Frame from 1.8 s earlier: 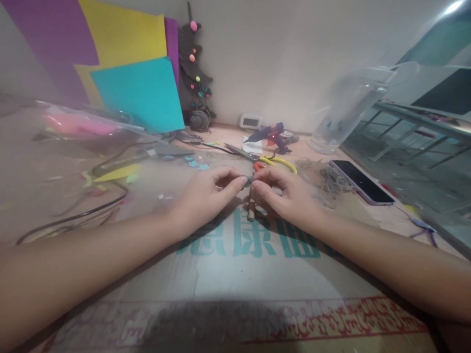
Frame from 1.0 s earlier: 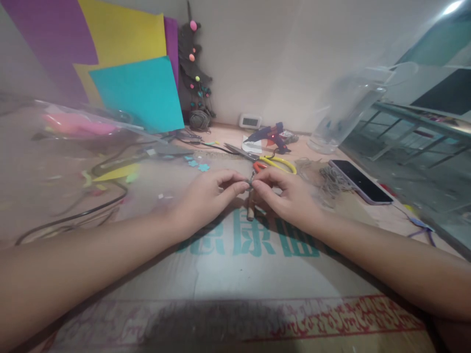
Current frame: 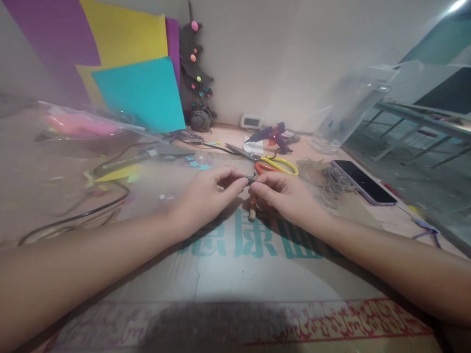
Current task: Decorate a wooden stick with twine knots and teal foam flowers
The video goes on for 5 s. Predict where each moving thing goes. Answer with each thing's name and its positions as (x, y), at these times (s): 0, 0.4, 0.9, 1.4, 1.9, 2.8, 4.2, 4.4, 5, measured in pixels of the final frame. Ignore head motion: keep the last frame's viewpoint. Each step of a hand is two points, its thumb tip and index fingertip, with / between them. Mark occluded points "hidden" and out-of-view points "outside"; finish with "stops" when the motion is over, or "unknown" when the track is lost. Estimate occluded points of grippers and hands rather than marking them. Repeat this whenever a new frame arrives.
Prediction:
left hand: (248, 182)/(250, 187) (247, 178)/(246, 187) (250, 180)/(247, 189) (252, 183)/(252, 189) (250, 182)/(248, 190) (251, 180)/(245, 195) (247, 180)/(242, 186) stops
right hand: (248, 186)/(255, 197) (258, 173)/(264, 192) (253, 177)/(257, 185) (252, 180)/(255, 187) (252, 183)/(252, 188) (250, 190)/(253, 196) (256, 180)/(258, 182) (265, 170)/(260, 166) (299, 141)/(295, 140)

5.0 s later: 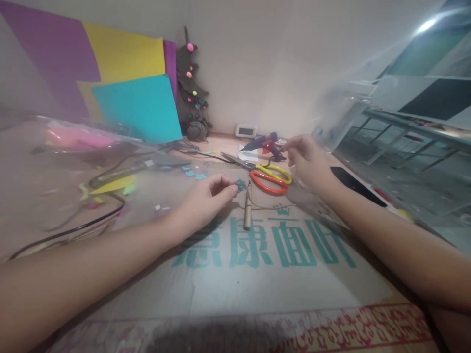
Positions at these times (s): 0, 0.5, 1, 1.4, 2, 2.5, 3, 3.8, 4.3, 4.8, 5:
blue hot glue gun: (264, 143) (264, 143) (264, 141) (270, 136) (281, 124) (303, 176) (290, 192) (290, 194) (292, 194) (290, 195) (297, 186)
right hand: (291, 150)/(287, 149) (289, 154)/(283, 150) (268, 156)/(268, 151) (272, 149)/(273, 149) (276, 140)/(277, 139) (284, 185)/(283, 189) (277, 200)/(284, 204) (277, 201)/(285, 203) (276, 201)/(282, 203) (275, 202)/(286, 205) (284, 193)/(284, 202)

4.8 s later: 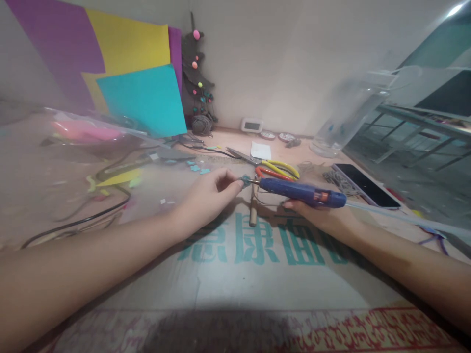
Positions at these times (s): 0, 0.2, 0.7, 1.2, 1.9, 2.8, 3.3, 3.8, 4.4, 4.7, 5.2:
teal foam flower with twine: (246, 181) (247, 181) (247, 181) (247, 182) (247, 178) (251, 181) (252, 187) (252, 188) (252, 191) stops
wooden-handled craft tool: (253, 208) (253, 208) (253, 208) (253, 208) (253, 208) (253, 208) (253, 208) (253, 208) (253, 208) (256, 207) (276, 203)
blue hot glue gun: (301, 192) (310, 182) (289, 124) (277, 139) stops
left hand: (243, 182)/(238, 190) (245, 183)/(239, 190) (245, 183)/(239, 190) (245, 183)/(240, 191) (244, 179)/(240, 186) (247, 184)/(242, 190) (248, 189)/(245, 197) (249, 192)/(247, 197) stops
right hand: (282, 199)/(294, 202) (292, 190)/(292, 199) (282, 135)/(283, 136) (277, 149)/(283, 151) (251, 195)/(260, 174) (264, 177)/(259, 178) (253, 187)/(255, 187) (253, 188)/(256, 191) (267, 177)/(262, 179) (261, 194)/(255, 193) (279, 161)/(277, 158)

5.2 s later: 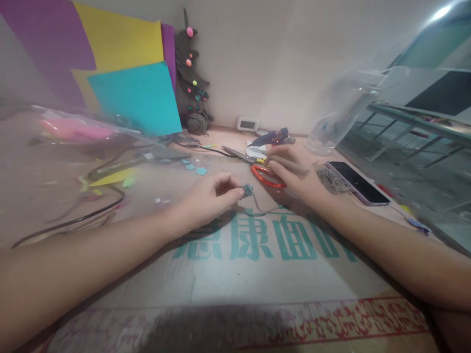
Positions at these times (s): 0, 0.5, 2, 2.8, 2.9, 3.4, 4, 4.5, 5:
wooden-handled craft tool: (268, 200) (309, 190) (302, 201) (313, 191) (293, 181) (283, 189) (280, 196) stops
left hand: (246, 190)/(239, 196) (243, 186)/(238, 194) (245, 188)/(239, 194) (246, 187)/(239, 193) (246, 187)/(241, 193) (248, 190)/(246, 195) (250, 190)/(246, 199) (251, 191)/(247, 201) (249, 181)/(252, 197)
right hand: (273, 159)/(272, 155) (281, 177)/(282, 185) (273, 189)/(273, 196) (281, 180)/(272, 179) (271, 175)/(261, 174) (254, 187)/(255, 192) (253, 195)/(253, 199) stops

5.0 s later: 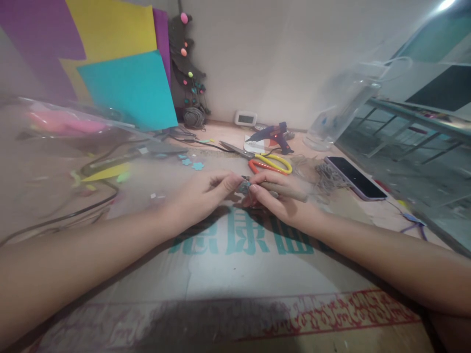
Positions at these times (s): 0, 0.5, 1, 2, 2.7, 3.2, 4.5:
left hand: (246, 176)/(248, 192) (237, 170)/(232, 180) (230, 174)/(230, 173) (227, 175)/(230, 172) (235, 175)/(238, 173) (228, 177)/(236, 174) (236, 176)/(236, 180)

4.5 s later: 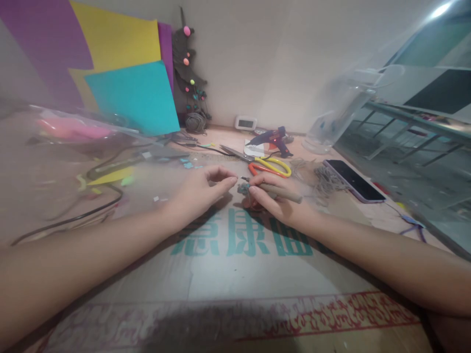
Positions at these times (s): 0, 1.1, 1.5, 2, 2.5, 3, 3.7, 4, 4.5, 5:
teal foam flower with twine: (244, 188) (244, 188) (246, 186) (245, 184) (242, 178) (240, 173) (242, 176) (244, 179) (247, 184) (244, 183)
wooden-handled craft tool: (274, 190) (275, 189) (277, 188) (266, 186) (238, 197) stops
left hand: (237, 179)/(236, 183) (240, 176)/(239, 184) (245, 188)/(243, 193) (244, 185)/(240, 191) (240, 180)/(238, 185) (237, 175)/(234, 181) (239, 178)/(236, 185) (240, 180)/(239, 185) (247, 189)/(249, 190) (243, 184)/(240, 192)
right hand: (249, 189)/(250, 195) (250, 189)/(251, 195) (252, 184)/(251, 192) (256, 182)/(250, 174) (241, 206)/(244, 190) (264, 166)/(254, 183) (260, 192)/(253, 172) (267, 166)/(255, 175) (253, 182)/(251, 188) (271, 162)/(273, 173)

